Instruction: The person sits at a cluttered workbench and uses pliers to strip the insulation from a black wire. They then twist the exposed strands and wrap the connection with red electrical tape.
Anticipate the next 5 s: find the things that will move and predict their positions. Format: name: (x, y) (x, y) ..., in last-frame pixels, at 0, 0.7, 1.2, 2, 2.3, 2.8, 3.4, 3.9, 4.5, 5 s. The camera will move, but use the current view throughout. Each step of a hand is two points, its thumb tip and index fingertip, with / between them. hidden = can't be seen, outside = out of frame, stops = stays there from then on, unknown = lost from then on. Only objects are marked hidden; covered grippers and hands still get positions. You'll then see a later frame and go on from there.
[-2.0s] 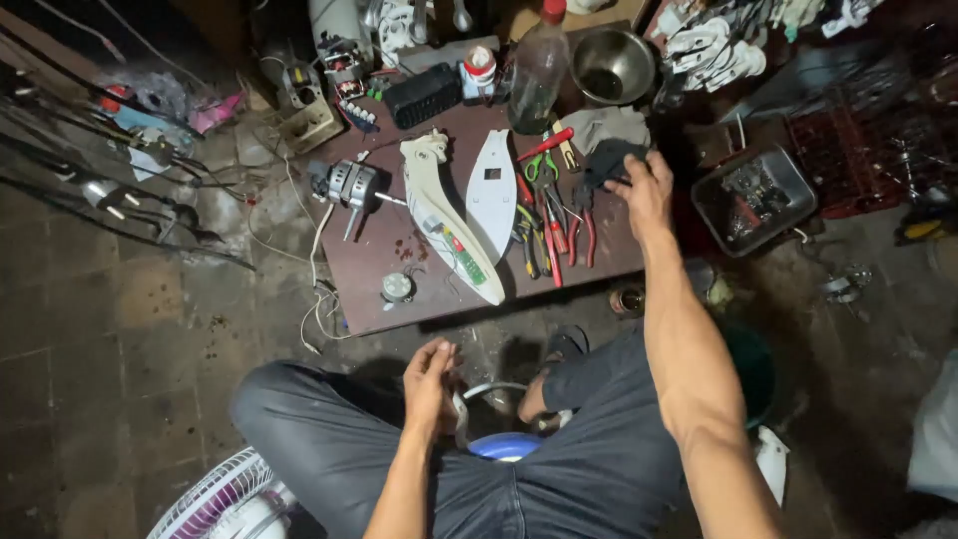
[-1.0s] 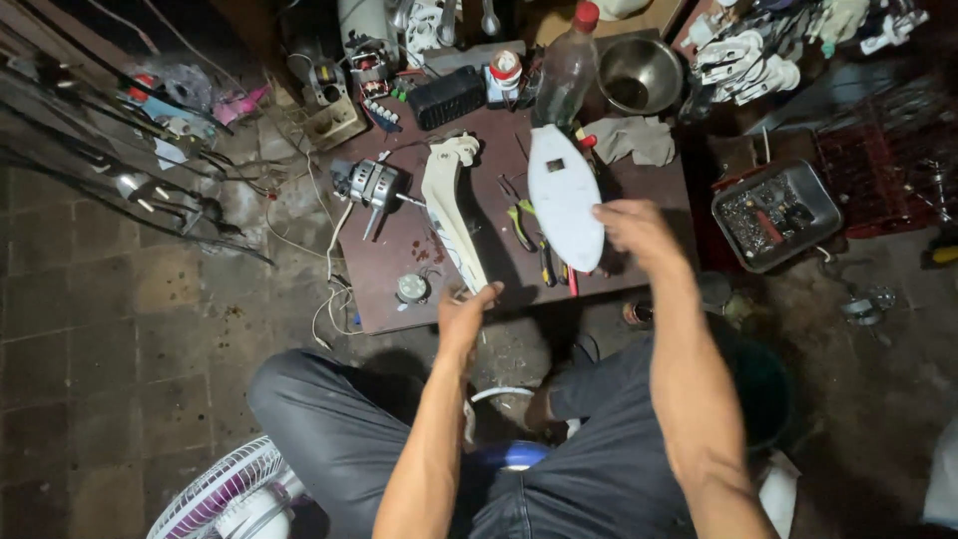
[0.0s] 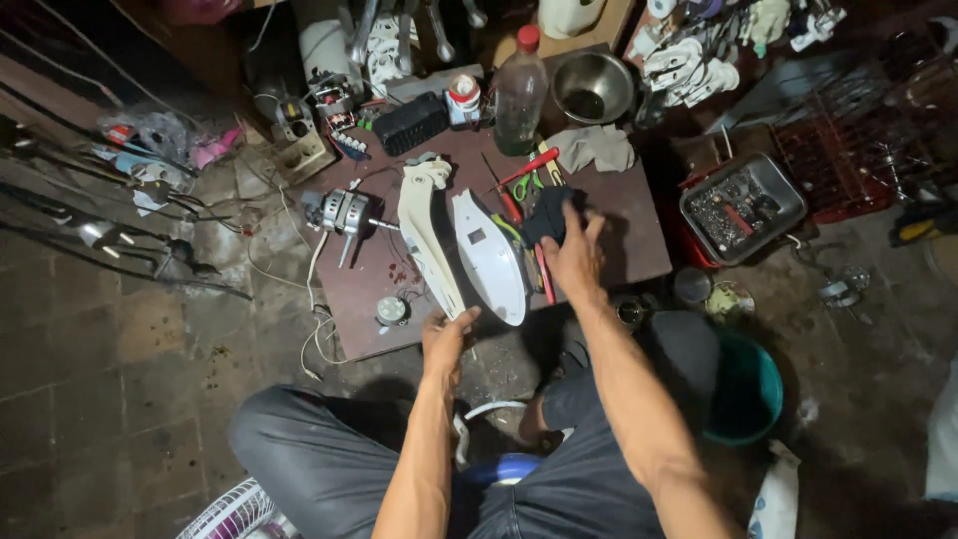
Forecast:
dark cloth: (548, 214) (656, 199) (609, 238) stops
white oval cover plate: (489, 258) (489, 258) (491, 254) (597, 205) (583, 208) stops
yellow and black pliers: (520, 267) (520, 267) (520, 267) (520, 267) (520, 267) (520, 267) (526, 247) (548, 292) (538, 316) (541, 322)
left hand: (482, 306)/(453, 309) (482, 310)/(454, 311) (482, 308)/(457, 310) (481, 316)/(454, 315) (493, 313)/(458, 305) (403, 342)/(399, 333) (421, 293)/(418, 282) (381, 307)/(379, 301) (423, 292)/(417, 291) (427, 271)/(415, 270)
right hand: (546, 242)/(563, 206) (667, 183)/(679, 186) (513, 294)/(530, 265) (611, 229)/(618, 231) (592, 240)/(607, 240) (519, 281)/(531, 248) (537, 254)/(553, 246) (571, 272)/(547, 279) (534, 326)/(534, 312) (533, 331)/(535, 318)

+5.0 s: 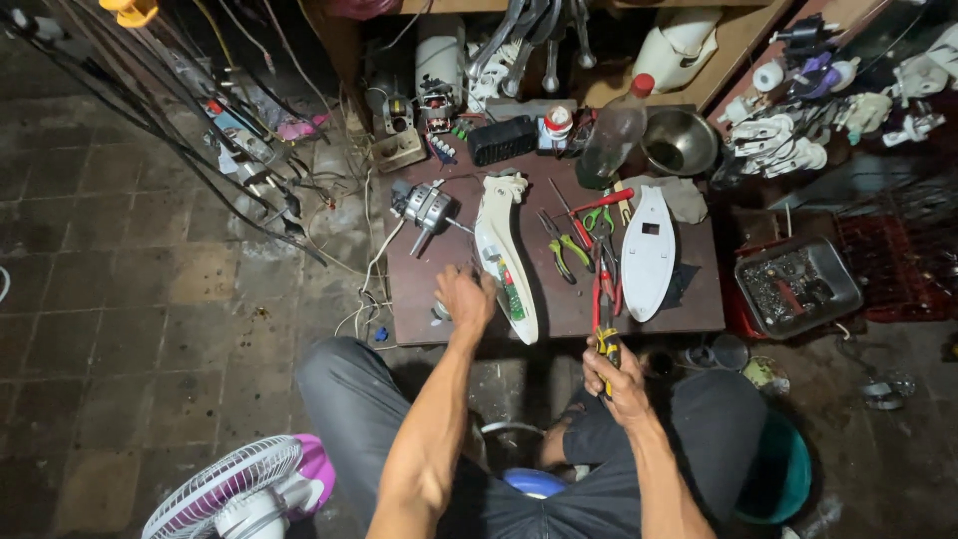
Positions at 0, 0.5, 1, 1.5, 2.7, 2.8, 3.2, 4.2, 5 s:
yellow and black pliers: (606, 343) (583, 356) (544, 331) (588, 326) (540, 327) (546, 320) (546, 316) (557, 310) (528, 337)
thin black wire: hidden hidden hidden (495, 307) (511, 320) (517, 320) (513, 315) (519, 311) (504, 300)
left hand: (490, 278)/(477, 275) (485, 293)/(479, 289) (470, 305)/(466, 301) (499, 328)/(500, 314) (525, 334)/(530, 324) (518, 322)/(518, 321) (505, 313)/(507, 313) (513, 313)/(516, 316) (496, 302)/(498, 303)
right hand: (586, 354)/(588, 342) (561, 361)/(564, 353) (524, 341)/(545, 325) (573, 327)/(591, 320) (528, 337)/(529, 335) (525, 330)/(530, 324) (521, 322)/(532, 309) (529, 310)/(538, 307) (508, 344)/(516, 348)

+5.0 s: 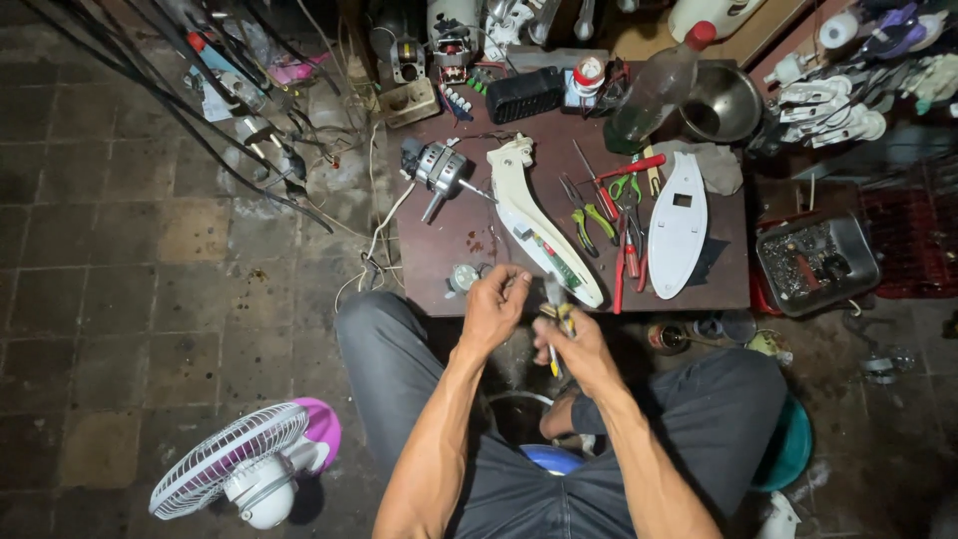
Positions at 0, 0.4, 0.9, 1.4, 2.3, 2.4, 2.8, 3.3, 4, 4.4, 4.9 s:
yellow and black pliers: (560, 317) (552, 327) (548, 327) (548, 321) (551, 323) (551, 323) (555, 337) (568, 299) (576, 306) (549, 327) (549, 322)
thin black wire: (534, 277) (532, 277) (532, 282) (534, 287) (521, 278) (522, 277) (502, 268) (528, 291) (544, 286) stops
left hand: (526, 278)/(528, 279) (525, 277)/(526, 276) (529, 284)/(527, 282) (532, 286)/(529, 290) (553, 296)/(510, 297) (556, 297)/(511, 303) (534, 290)/(497, 296) (529, 310)/(520, 303) (538, 288)/(537, 294) stops
right hand: (535, 322)/(543, 326) (552, 333)/(534, 313) (532, 343)/(530, 328) (538, 332)/(543, 296) (530, 312)/(531, 332) (531, 309)/(528, 331) (542, 339)/(544, 338) (532, 309)/(547, 293) (558, 311)/(560, 313) (534, 335)/(535, 333) (538, 328)/(541, 329)

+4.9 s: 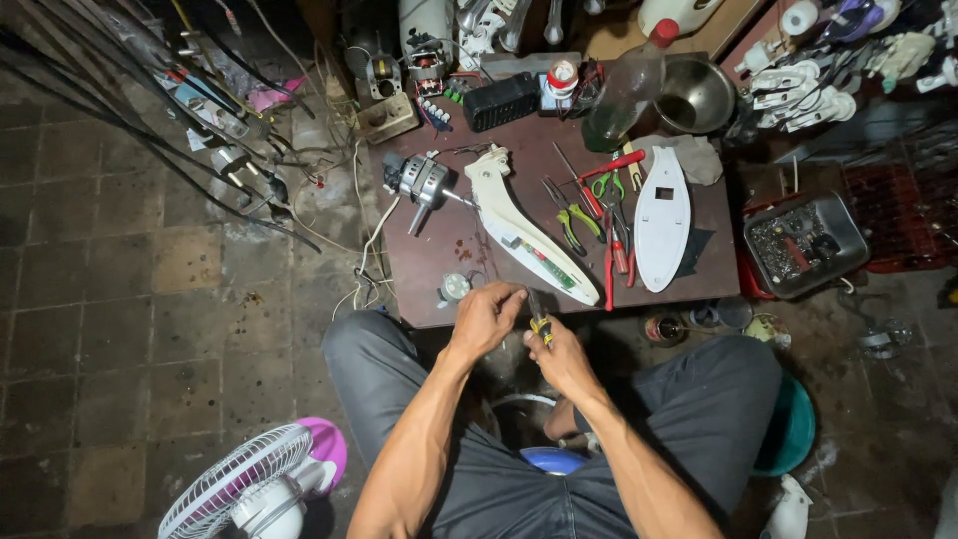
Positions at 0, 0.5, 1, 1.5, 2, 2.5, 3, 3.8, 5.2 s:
thin black wire: (525, 289) (513, 294) (512, 290) (516, 287) (516, 286) (522, 288) (511, 282) (480, 266) (517, 280)
left hand: (524, 294)/(525, 295) (541, 309)/(501, 310) (540, 299)/(502, 312) (536, 299)/(501, 307) (536, 300)/(500, 309) (543, 305)/(515, 303) (539, 296)/(498, 300) (511, 281)/(476, 298) (523, 295)/(514, 297)
right hand: (529, 332)/(533, 332) (522, 327)/(527, 338) (523, 323)/(522, 330) (533, 327)/(535, 322) (535, 327)/(539, 326) (537, 323)/(541, 314) (526, 321)/(532, 328) (540, 347)/(544, 345) (531, 324)/(532, 306)

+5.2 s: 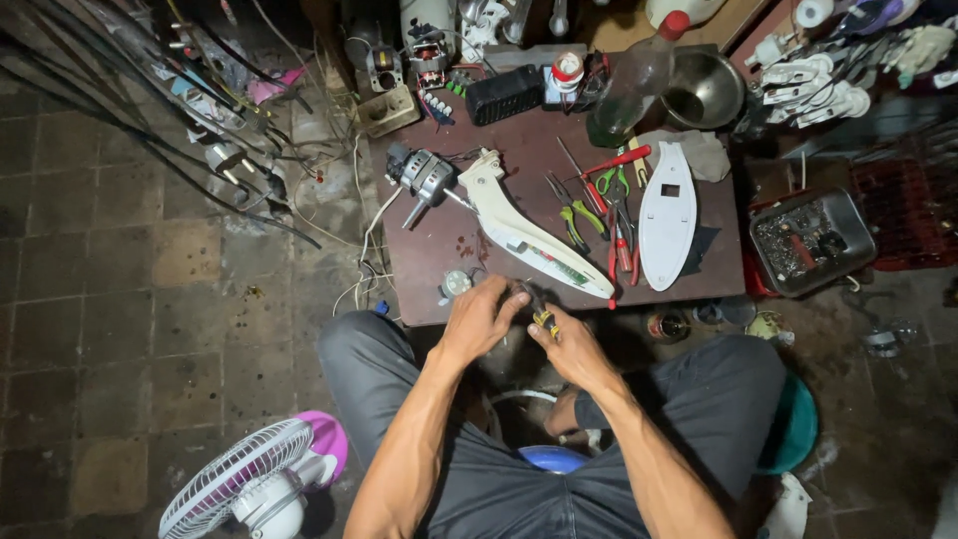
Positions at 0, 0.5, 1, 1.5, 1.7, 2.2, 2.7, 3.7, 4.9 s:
yellow and black pliers: (543, 317) (543, 318) (547, 315) (545, 323) (562, 333) (636, 241) (607, 328) (628, 310) (588, 357)
small round silver motor: (455, 283) (455, 283) (455, 283) (455, 283) (455, 283) (455, 283) (463, 296) (479, 322) (542, 424)
thin black wire: (518, 281) (515, 283) (491, 269) (509, 283) (507, 286) (504, 293) (500, 300) stops
left hand: (524, 296)/(514, 298) (517, 293)/(510, 302) (517, 280)/(495, 305) (533, 305)/(490, 306) (500, 281)/(492, 293) (485, 330)/(498, 322) (474, 279)/(474, 274) (466, 308)/(472, 307) (543, 384)/(531, 365)
right hand: (531, 325)/(533, 306) (530, 329)/(529, 313) (531, 313)/(530, 321) (533, 330)/(537, 324) (546, 346)/(557, 321) (623, 255)/(632, 229) (593, 334)/(605, 311) (612, 313)/(611, 324) (547, 382)/(552, 332)

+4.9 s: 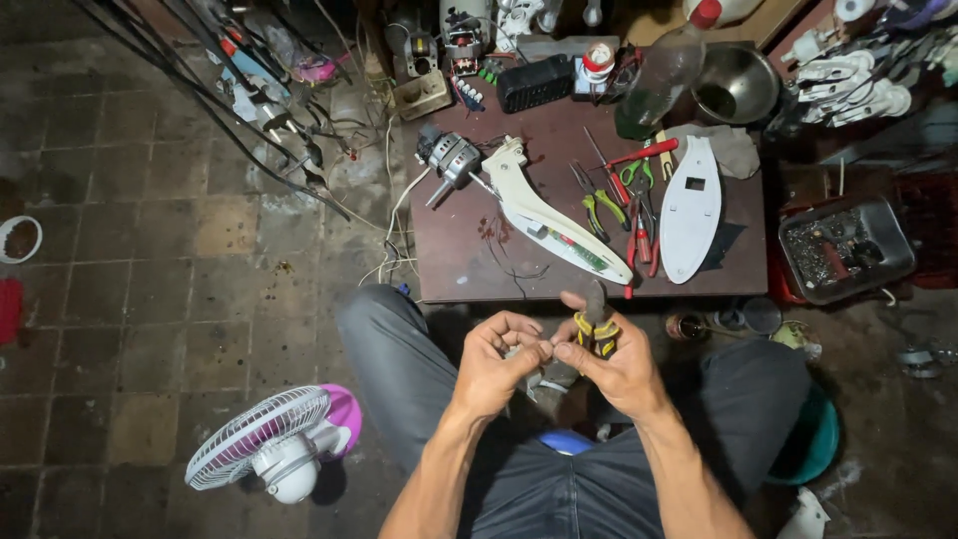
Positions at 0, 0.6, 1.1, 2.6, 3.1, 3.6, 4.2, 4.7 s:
yellow and black pliers: (597, 326) (605, 347) (597, 372) (584, 331) (578, 341) (568, 325) (623, 316) (593, 365)
small round silver motor: (548, 388) (526, 387) (532, 392) hidden (505, 351) (522, 368) (506, 352) (515, 351)
left hand: (551, 350)/(541, 332) (554, 353)/(548, 344) (556, 358)/(558, 370) (525, 312)/(508, 341) (479, 301)/(507, 332) (519, 336)/(528, 346) (536, 347)/(519, 322) (543, 344)/(543, 336)
right hand: (556, 348)/(564, 301) (580, 360)/(580, 331) (582, 384)/(575, 328) (573, 334)/(576, 341) (555, 351)/(556, 341) (534, 344)/(540, 305) (594, 324)/(597, 287) (576, 370)/(575, 318)

